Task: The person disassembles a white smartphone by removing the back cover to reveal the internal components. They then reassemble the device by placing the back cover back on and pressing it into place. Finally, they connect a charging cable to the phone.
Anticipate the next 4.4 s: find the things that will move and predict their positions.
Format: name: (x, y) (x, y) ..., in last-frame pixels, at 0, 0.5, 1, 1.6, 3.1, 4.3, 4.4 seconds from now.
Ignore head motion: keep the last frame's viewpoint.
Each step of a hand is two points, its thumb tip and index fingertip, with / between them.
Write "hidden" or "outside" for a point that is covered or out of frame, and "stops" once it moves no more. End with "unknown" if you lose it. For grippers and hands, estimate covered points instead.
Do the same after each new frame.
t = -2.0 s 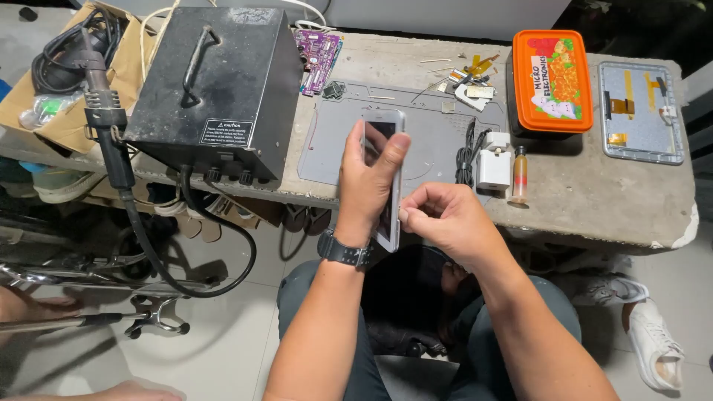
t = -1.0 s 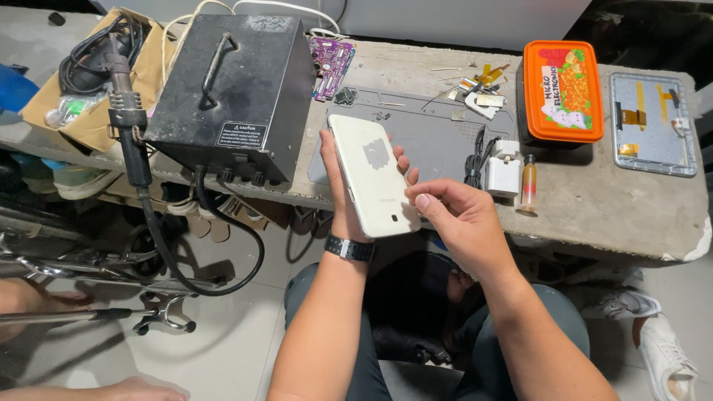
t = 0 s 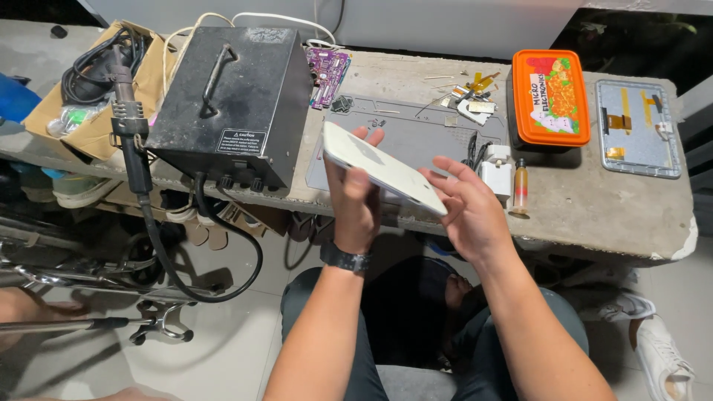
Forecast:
white smartphone body: (381, 173) (436, 203) (413, 195) (420, 195) (397, 158) stops
white phone back cover: (382, 168) (443, 200) (419, 192) (424, 194) (406, 145) stops
left hand: (360, 171)/(337, 133) (460, 245)/(422, 162) (425, 242)/(395, 178) (428, 248)/(424, 226) (437, 192)/(363, 116) (434, 191)/(373, 111) (432, 194)/(378, 111)
right hand: (443, 182)/(436, 163) (447, 170)/(449, 153) (429, 161)/(433, 146) (426, 153)/(423, 134) (440, 177)/(429, 158) (436, 178)/(438, 189) (438, 180)/(444, 186)

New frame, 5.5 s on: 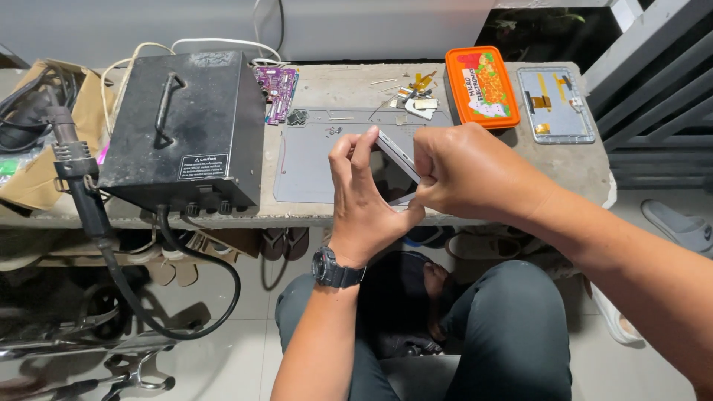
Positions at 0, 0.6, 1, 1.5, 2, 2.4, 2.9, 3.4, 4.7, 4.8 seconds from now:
white smartphone body: (394, 169) (367, 171) (366, 167) (365, 167) (370, 164) (355, 157) (349, 184) (335, 209) (395, 204) (404, 210)
white phone back cover: (401, 156) (375, 163) (369, 156) (368, 156) (373, 154) (359, 147) (350, 169) (341, 201) (397, 193) (407, 181)
left hand: (415, 198)/(372, 128) (388, 187)/(349, 133) (380, 176)/(345, 131) (365, 154)/(326, 123) (370, 155)/(327, 122) (396, 171)/(316, 115) (385, 191)/(303, 149) (366, 224)/(285, 180) (423, 217)/(370, 173) (432, 227)/(371, 177)
right hand: (423, 180)/(428, 178) (406, 190)/(392, 181) (403, 181)/(400, 181) (396, 176)/(374, 161) (401, 185)/(379, 151) (395, 193)/(383, 180) (401, 195)/(400, 186) (442, 199)/(402, 249) (414, 204)/(410, 200) (434, 179)/(432, 177)

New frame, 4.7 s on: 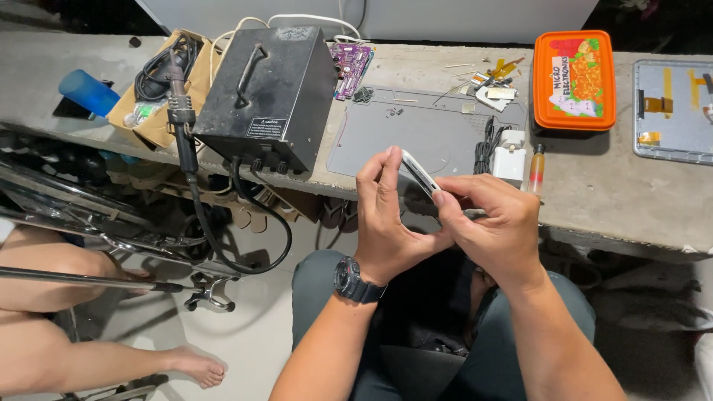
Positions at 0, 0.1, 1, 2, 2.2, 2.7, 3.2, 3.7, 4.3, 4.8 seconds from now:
white smartphone body: (418, 187) (425, 194) (396, 155) (373, 158) (374, 159) (364, 156) (367, 158) (369, 154) (369, 150) (367, 156)
white phone back cover: (422, 177) (438, 167) (402, 143) (388, 148) (389, 149) (379, 149) (381, 148) (375, 140) (415, 117) (484, 76)
left hand: (448, 207)/(395, 151) (454, 219)/(395, 155) (424, 194)/(366, 114) (382, 166)/(327, 123) (385, 167)/(328, 123) (383, 167)/(327, 125) (387, 173)/(331, 127) (389, 173)/(332, 124) (381, 175)/(331, 121) (345, 168)/(315, 135)
right hand: (438, 191)/(434, 186) (467, 170)/(464, 167) (429, 176)/(427, 157) (385, 190)/(394, 189) (381, 189)/(392, 186) (449, 180)/(448, 176) (462, 107)/(459, 100) (383, 183)/(380, 148) (442, 128)/(439, 121) (484, 113)/(482, 129)

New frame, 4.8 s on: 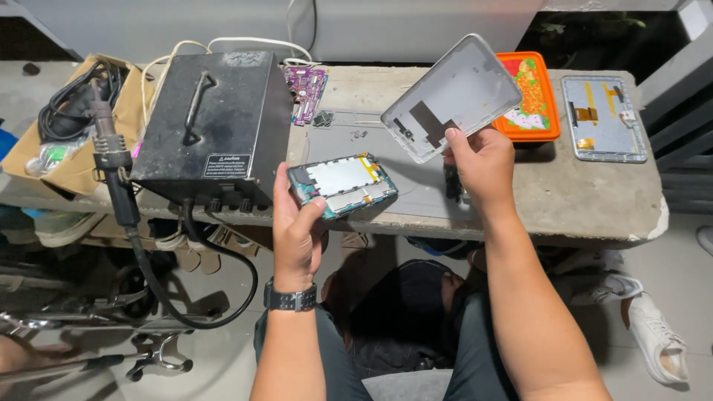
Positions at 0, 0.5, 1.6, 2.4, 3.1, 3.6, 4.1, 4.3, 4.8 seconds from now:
white smartphone body: (342, 185) (345, 184) (375, 179) (403, 169) (368, 173) (360, 168) (359, 172) (353, 181) (385, 194)
white phone back cover: (451, 98) (485, 91) (527, 102) stops
left hand: (322, 201)/(281, 167) (322, 200)/(283, 165) (334, 202)/(311, 160) (364, 203)/(345, 177) (360, 190)/(350, 167) (358, 188)/(345, 168) (357, 191)/(345, 172) (355, 186)/(340, 173) (383, 195)/(373, 186)
right hand: (452, 133)/(452, 148) (481, 121)/(481, 129) (532, 123)/(532, 131) (421, 184)/(425, 166) (416, 190)/(409, 173) (397, 212)/(399, 171) (390, 218)/(395, 174) (385, 225)/(389, 181) (389, 204)/(395, 175)

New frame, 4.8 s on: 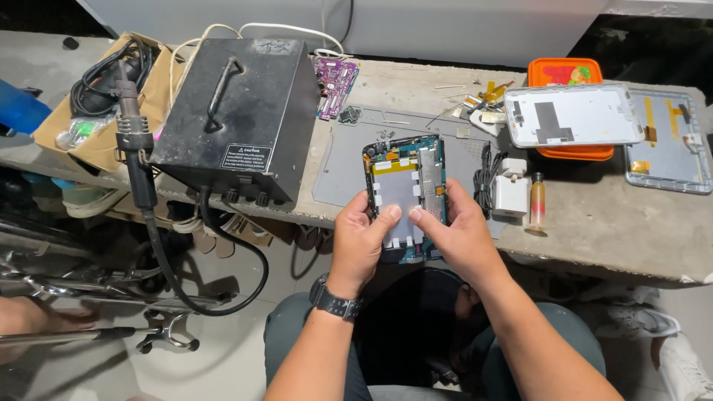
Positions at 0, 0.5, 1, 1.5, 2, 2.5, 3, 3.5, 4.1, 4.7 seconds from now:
white smartphone body: (407, 199) (404, 201) (404, 204) (403, 205) (403, 212) (403, 215) (405, 221) (410, 199) (409, 198) (405, 193)
left hand: (405, 201)/(395, 190) (402, 200)/(391, 191) (402, 201)/(392, 191) (397, 201)/(390, 187) (391, 208)/(393, 189) (392, 212)/(397, 184) (395, 215)/(401, 183) (389, 200)/(384, 174) (390, 198)/(382, 170) (384, 191)/(375, 164)
right hand: (410, 210)/(419, 180) (414, 207)/(417, 181) (440, 201)/(434, 176) (437, 205)/(427, 176) (435, 211)/(428, 185) (430, 215)/(424, 188) (429, 217)/(426, 191) (434, 199)/(433, 173) (436, 198)/(437, 171) (434, 199)/(437, 169)

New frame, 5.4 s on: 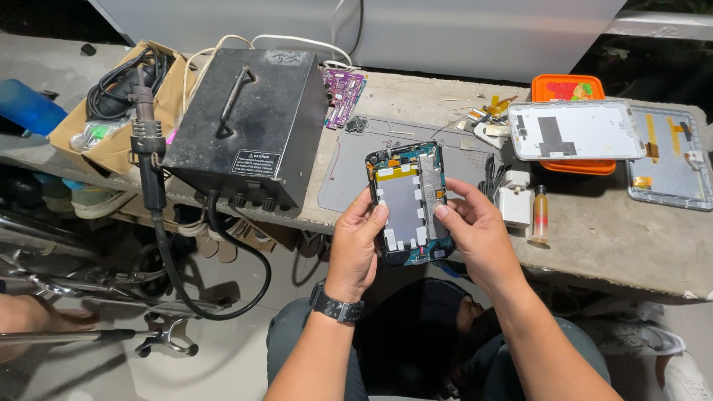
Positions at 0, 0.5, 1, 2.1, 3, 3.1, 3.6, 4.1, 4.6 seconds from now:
white smartphone body: (410, 203) (409, 205) (409, 205) (415, 208) (424, 211) (423, 212) (423, 217) (412, 220) (386, 211)
left hand: (390, 200)/(381, 173) (389, 199)/(382, 173) (390, 199)/(382, 173) (399, 209)/(388, 179) (414, 229)/(401, 186) (416, 231)/(401, 189) (430, 235)/(405, 186) (422, 233)/(403, 175) (361, 210)/(400, 184)
right hand: (437, 208)/(441, 181) (436, 209)/(440, 181) (436, 209)/(439, 181) (435, 208)/(438, 181) (444, 210)/(443, 182) (443, 209)/(437, 184) (440, 208)/(429, 186) (430, 211)/(420, 189) (463, 195)/(452, 183)

